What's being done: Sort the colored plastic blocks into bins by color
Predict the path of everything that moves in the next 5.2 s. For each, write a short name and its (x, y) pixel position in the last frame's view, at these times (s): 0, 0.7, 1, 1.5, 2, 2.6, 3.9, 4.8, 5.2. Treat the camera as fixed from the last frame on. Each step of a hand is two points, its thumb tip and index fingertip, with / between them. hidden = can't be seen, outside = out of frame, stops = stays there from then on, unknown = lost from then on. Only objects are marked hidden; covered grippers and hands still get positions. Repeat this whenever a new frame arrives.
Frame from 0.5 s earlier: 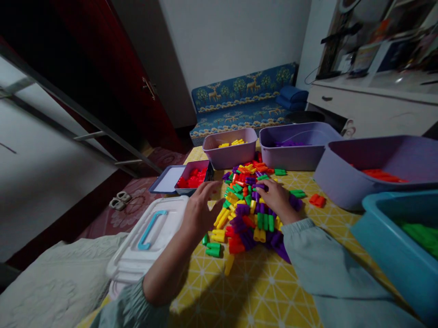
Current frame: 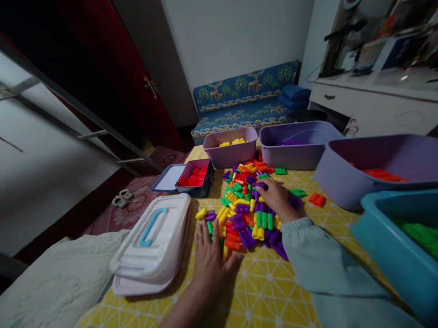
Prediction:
pile of mixed colored blocks: (248, 208) (255, 201) (255, 203) (258, 201) (256, 203) stops
yellow plastic block: hidden hidden hidden hidden hidden hidden (253, 184) (234, 142) (234, 142)
purple plastic block: (210, 216) (210, 216) (215, 207) hidden hidden hidden hidden hidden hidden
left hand: (236, 253)/(215, 221) (262, 199)/(252, 182) (219, 205)/(210, 198) (246, 189)/(244, 183) (235, 180)/(242, 179) (238, 189)/(244, 182) (244, 188)/(246, 186) stops
right hand: (258, 186)/(256, 183) (262, 182)/(260, 180) (262, 183)/(260, 181) (263, 182)/(260, 180) (262, 183)/(256, 178) (248, 195)/(244, 184) (251, 184)/(250, 183) (241, 137)/(239, 132) (260, 184)/(258, 179)

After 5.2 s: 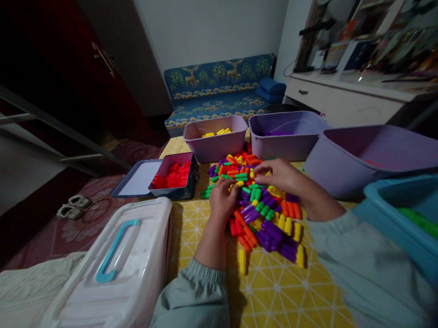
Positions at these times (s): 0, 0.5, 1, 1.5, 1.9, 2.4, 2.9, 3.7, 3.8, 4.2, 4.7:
green plastic blocks: hidden (245, 192) (246, 192) (246, 188) (249, 186) outside hidden hidden hidden hidden hidden
left hand: (236, 185)/(238, 183) (238, 184)/(241, 183) (239, 185)/(239, 183) (239, 186)/(239, 183) (241, 186)/(239, 183) (239, 185)/(239, 184) (238, 186)/(239, 184) (238, 191)/(240, 184) (236, 189)/(237, 183) (234, 188)/(235, 182) (246, 187)/(244, 179)
right hand: (255, 180)/(252, 175) (253, 193)/(245, 187) (246, 198)/(242, 184) (246, 191)/(246, 187) (250, 190)/(248, 182) outside outside (248, 192)/(241, 179) (247, 192)/(240, 178) (256, 221)/(248, 203) (247, 189)/(242, 188)

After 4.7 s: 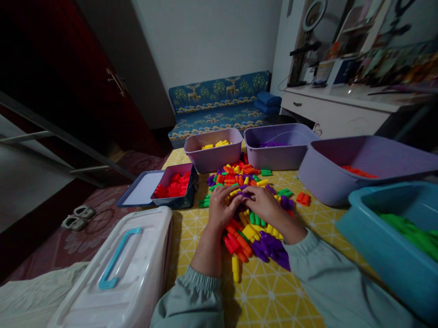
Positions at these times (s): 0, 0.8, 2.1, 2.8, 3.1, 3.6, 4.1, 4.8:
purple plastic blocks: (246, 194) (258, 156) (269, 140) stops
yellow plastic block: hidden hidden hidden hidden (253, 191) (255, 191) (250, 192) (230, 186)
left hand: (241, 195)/(240, 188) (235, 193)/(237, 193) (234, 193)/(237, 193) (227, 189)/(228, 183) (221, 195)/(227, 189) (230, 191)/(231, 189) (232, 198)/(230, 195) (227, 193)/(227, 190)
right hand: (243, 198)/(239, 196) (260, 154)/(259, 154) (261, 206)/(258, 187) (235, 206)/(225, 184) (264, 190)/(256, 177) (256, 195)/(253, 188) (251, 195)/(248, 190) (229, 188)/(226, 182)

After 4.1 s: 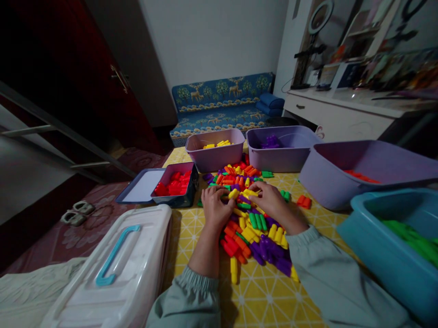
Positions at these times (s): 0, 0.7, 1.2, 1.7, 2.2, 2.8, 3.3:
yellow plastic block: (250, 193) (231, 186) hidden hidden hidden hidden hidden
left hand: (233, 198)/(231, 195) (227, 193)/(228, 190) (226, 193)/(229, 191) (226, 194)/(228, 192) (223, 191)/(226, 190) stops
right hand: (251, 196)/(249, 191) (230, 188)/(227, 183) (239, 168)/(237, 164) (283, 271)/(288, 224) (271, 205)/(270, 187) (268, 176)/(268, 173) (247, 164)/(246, 164)

